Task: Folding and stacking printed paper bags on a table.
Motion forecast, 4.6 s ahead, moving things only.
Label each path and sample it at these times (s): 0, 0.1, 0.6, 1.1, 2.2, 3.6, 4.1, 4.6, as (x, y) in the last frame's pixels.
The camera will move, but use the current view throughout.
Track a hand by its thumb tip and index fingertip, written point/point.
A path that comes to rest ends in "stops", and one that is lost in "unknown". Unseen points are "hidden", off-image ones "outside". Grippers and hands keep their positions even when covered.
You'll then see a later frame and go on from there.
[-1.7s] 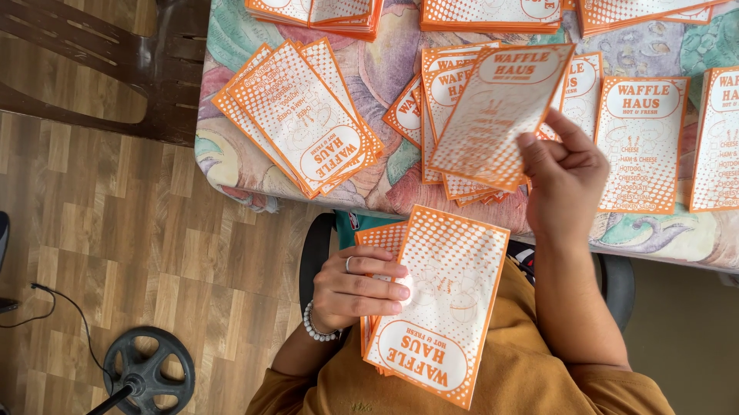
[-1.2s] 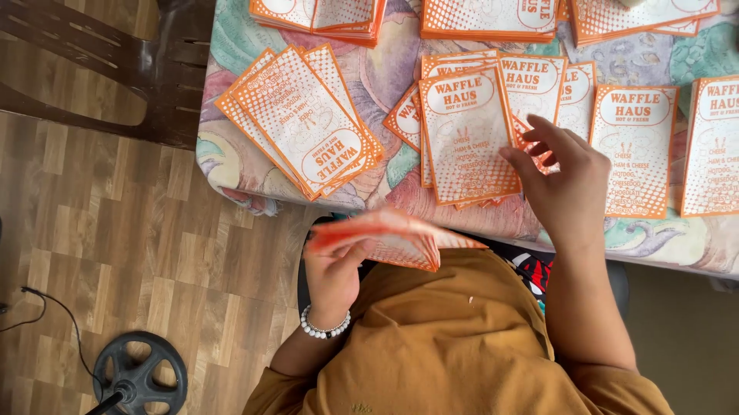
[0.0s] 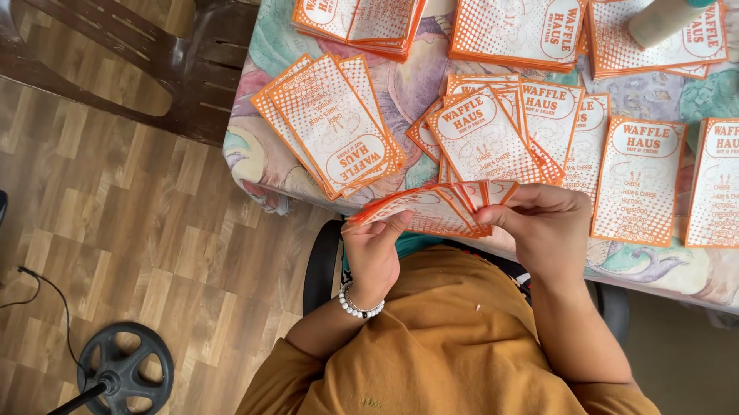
bundle of orange-and-white paper bags: (425, 210) (424, 211) (424, 262) (427, 250) (455, 287) (463, 280) (410, 238) (428, 209)
Waffle Haus paper bag: hidden hidden (479, 190) (448, 218) (549, 111) hidden hidden hidden
Waffle Haus paper bag: hidden hidden hidden hidden hidden (533, 111) (503, 130) (503, 130)
left hand: (412, 209)/(402, 195) (414, 212)/(405, 209) (408, 236)/(400, 234) (418, 227)/(399, 216) (422, 280)/(432, 287) (413, 271)/(425, 275) (387, 244)/(394, 233) (399, 215)/(397, 219)
right hand: (470, 212)/(490, 195) (480, 197)/(489, 192) (500, 192)/(517, 194) (490, 228)/(489, 224) (589, 119)/(584, 130) (549, 132)/(602, 105) (527, 168)/(554, 143) (478, 218)/(497, 192)

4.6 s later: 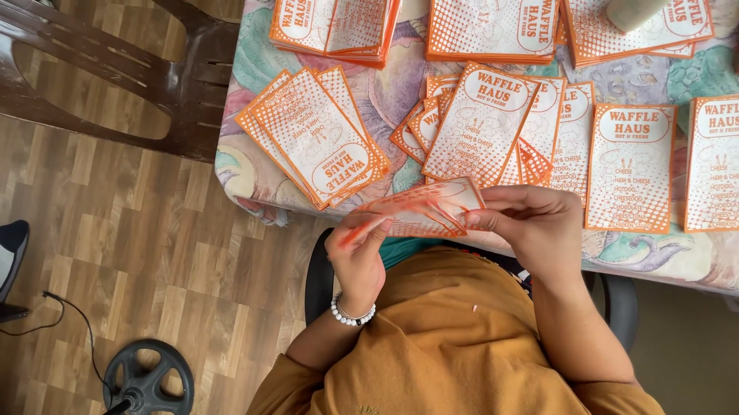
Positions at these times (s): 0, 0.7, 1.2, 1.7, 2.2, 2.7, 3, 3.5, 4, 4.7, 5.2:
bundle of orange-and-white paper bags: (413, 212) (405, 233) (388, 221) (404, 205) (406, 222) (429, 236) (448, 257) (468, 268) (430, 304) (427, 207) (391, 262)
Waffle Haus paper bag: hidden hidden hidden hidden hidden (469, 213) (494, 181) (499, 135) (537, 114) (478, 138) hidden
left hand: (385, 221)/(383, 225) (389, 226)/(382, 230) (380, 219)/(370, 207) (390, 209)/(372, 190) (389, 210)/(381, 217) (405, 212)/(400, 212) (406, 225)/(410, 226) (424, 274)/(432, 270) (372, 277)/(391, 281) (393, 210)/(381, 212) (382, 257)/(371, 241)
right hand: (463, 217)/(480, 190) (472, 253)/(469, 185) (508, 140)/(527, 105) (456, 209)/(465, 184) (462, 211)/(463, 195) (499, 239)/(490, 223) (522, 200)/(518, 200) (530, 169)/(533, 166) (575, 123)/(579, 121) (468, 208)/(479, 186) (512, 132)/(525, 111)

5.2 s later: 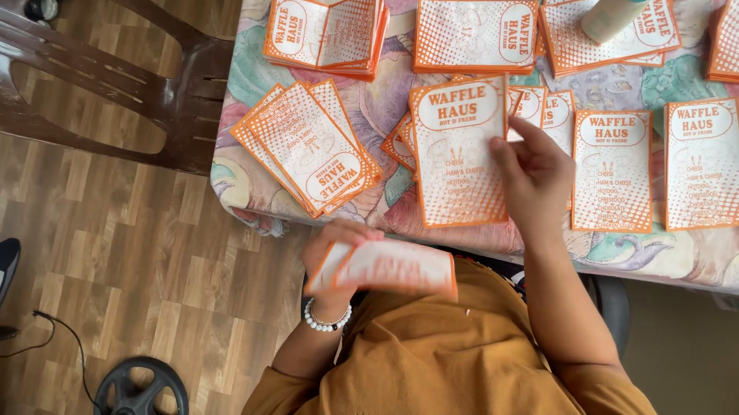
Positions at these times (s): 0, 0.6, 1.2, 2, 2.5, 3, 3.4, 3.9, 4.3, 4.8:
bundle of orange-and-white paper bags: (385, 267) (404, 211) (417, 237) (465, 272) (468, 269) (467, 267) (451, 277) (393, 202) (418, 231) (426, 247)
Waffle Haus paper bag: (462, 152) (445, 137) stops
Waffle Haus paper bag: hidden hidden (442, 204) (481, 165) (491, 155) (489, 156) (479, 169) (448, 165) (448, 237) (442, 291)
left hand: (375, 262)/(365, 247) (387, 205)/(374, 191) (392, 219)/(390, 221) (426, 279)/(438, 279) (432, 281)/(443, 285) (431, 280)/(442, 285) (414, 276)/(416, 267) (375, 202)/(371, 180) (402, 222)/(414, 202) (419, 243)/(426, 207)
right hand: (497, 141)/(509, 121) (441, 216)/(458, 181) (467, 193)/(479, 188) (509, 155)/(511, 163) (534, 157)/(533, 143) (531, 159)/(532, 148) (524, 158)/(520, 153) (447, 236)/(452, 167) (451, 312)/(432, 257) (439, 295)/(459, 276)

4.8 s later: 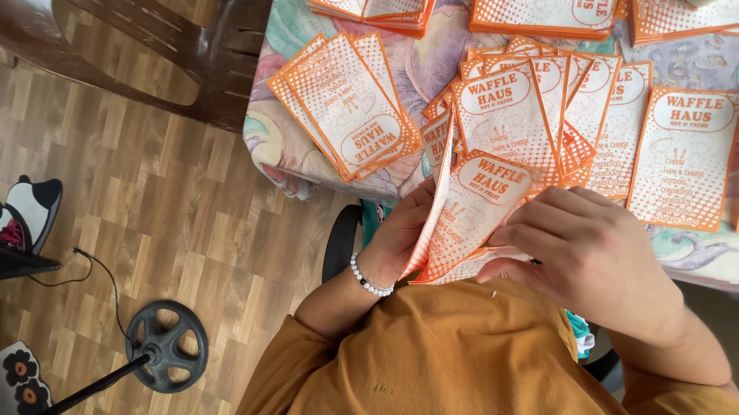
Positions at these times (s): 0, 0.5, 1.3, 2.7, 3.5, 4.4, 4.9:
bundle of orange-and-white paper bags: (462, 219) (468, 217) (466, 220) (465, 218) (459, 219) (452, 155) (468, 144)
Waffle Haus paper bag: (479, 265) (477, 269) (483, 273) (504, 263) (500, 259) (491, 161) (502, 171)
left hand: (455, 213)/(466, 177) (454, 218)/(465, 181) (459, 223)/(476, 192) (452, 222)/(462, 195) (446, 195)/(474, 199) (443, 157)/(455, 156) (463, 151)/(479, 152)
right hand: (475, 269)/(499, 251) (491, 275)/(483, 257) (490, 290)/(487, 271) (496, 287)/(489, 276) (496, 283)/(485, 274) (463, 255)/(509, 197) (493, 230)/(507, 200)

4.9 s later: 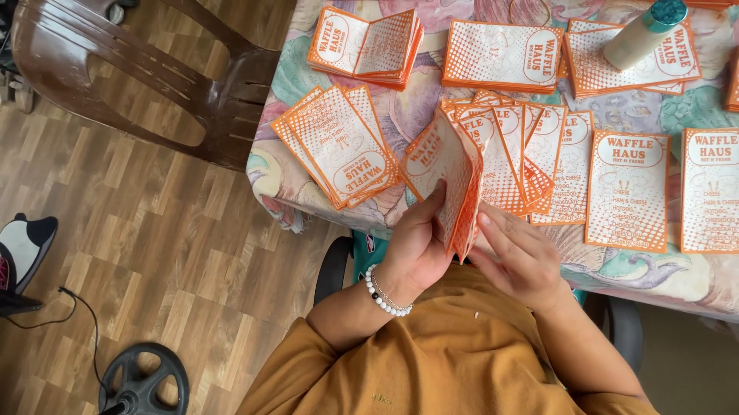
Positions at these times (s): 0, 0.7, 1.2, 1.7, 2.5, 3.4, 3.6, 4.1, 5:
bundle of orange-and-white paper bags: (445, 175) (442, 181) (406, 182) (439, 224) (426, 247) (439, 306) (432, 305) (441, 320) (439, 321)
Waffle Haus paper bag: (473, 196) (504, 200) (499, 183) (501, 213) (514, 227) (559, 307) (565, 324) (566, 337) (566, 341)
left hand: (440, 180)/(454, 181) (438, 176)/(452, 168) (411, 199)/(376, 162) (428, 219)/(427, 200) (417, 244)/(429, 217) (432, 274)/(461, 280) (419, 301)/(448, 317) (436, 362)/(438, 361) (428, 367)/(433, 370)
right hand: (469, 248)/(476, 219) (504, 226)/(510, 223) (509, 217)/(548, 191) (541, 218)/(472, 178) (539, 262)/(549, 217) (565, 262)/(542, 219) (600, 290)/(556, 310) (604, 345)/(587, 360) (603, 355)/(590, 367)

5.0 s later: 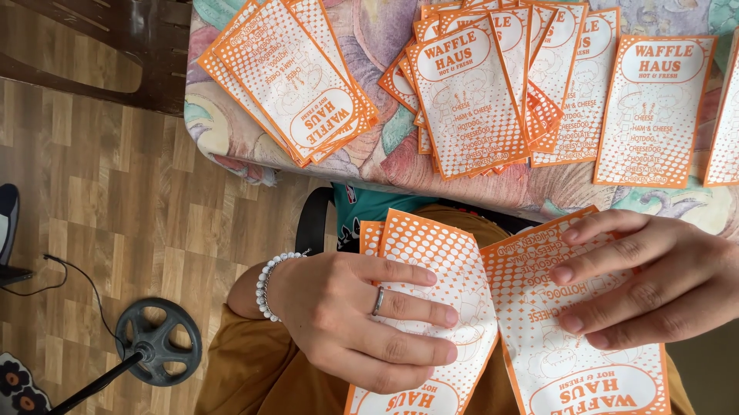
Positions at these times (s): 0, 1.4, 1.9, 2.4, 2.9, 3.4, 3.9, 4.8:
bundle of orange-and-white paper bags: (425, 314) (374, 316) (329, 145) (373, 123) (310, 124) (341, 120) (365, 147) (469, 81)
Waffle Haus paper bag: (574, 320) (653, 310) (508, 79) (477, 79) hidden hidden hidden hidden
Waffle Haus paper bag: hidden hidden hidden (449, 122) (485, 72) (461, 89) (461, 89) hidden
left hand: (412, 376)/(419, 370) (358, 297)/(371, 297) (326, 156)/(328, 137) (359, 139)/(353, 121) (304, 135)/(307, 113) (333, 139)/(330, 127) (342, 149)/(338, 142) (447, 94)/(418, 75)
right hand: (618, 337)/(599, 344) (685, 266)/(662, 232) (532, 77)/(535, 77) (469, 160)/(471, 108) (526, 92)/(544, 66) (435, 174)/(443, 120) (450, 140)/(465, 116) (550, 72)/(566, 37)

